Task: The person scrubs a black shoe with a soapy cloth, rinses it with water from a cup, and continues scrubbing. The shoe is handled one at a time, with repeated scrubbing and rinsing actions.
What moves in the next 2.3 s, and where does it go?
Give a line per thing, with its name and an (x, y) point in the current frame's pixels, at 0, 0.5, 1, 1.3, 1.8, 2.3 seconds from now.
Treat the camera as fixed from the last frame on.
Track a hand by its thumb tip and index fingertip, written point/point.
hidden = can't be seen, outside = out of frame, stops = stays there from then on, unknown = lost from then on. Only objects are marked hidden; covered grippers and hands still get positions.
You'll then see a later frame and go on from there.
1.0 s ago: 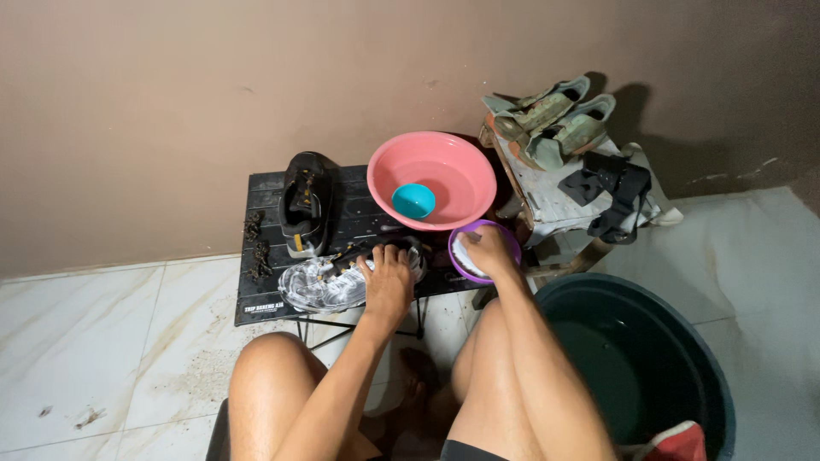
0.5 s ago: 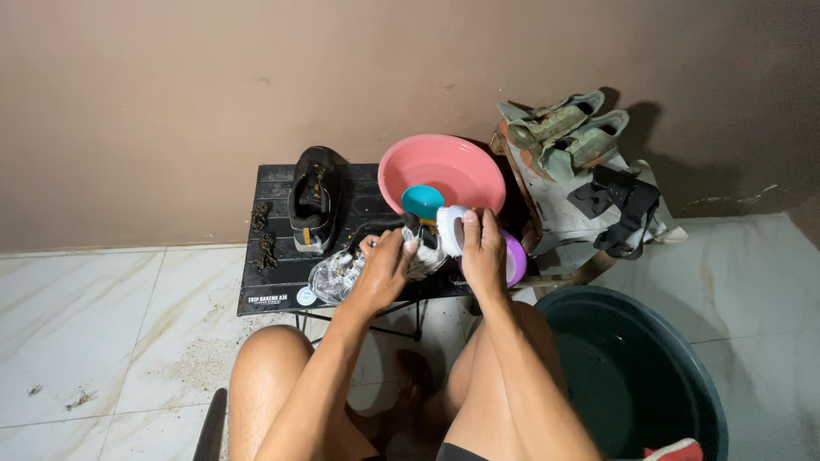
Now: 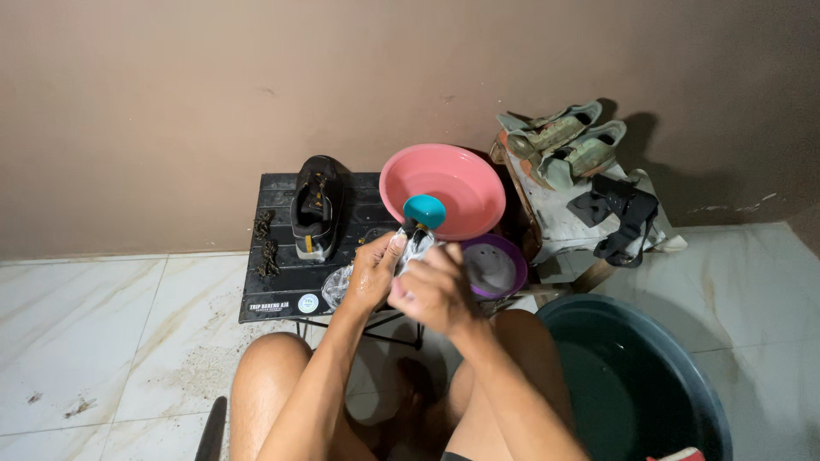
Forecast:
soapy black shoe: (381, 266) (391, 272) (403, 277) (419, 283) stops
white soapy cloth: (418, 262) (431, 243) (433, 246) (435, 242) (435, 252) (435, 253)
right hand: (398, 276)/(411, 294) (417, 251)/(428, 272) (450, 221)/(456, 251) (453, 228)/(456, 251) stops

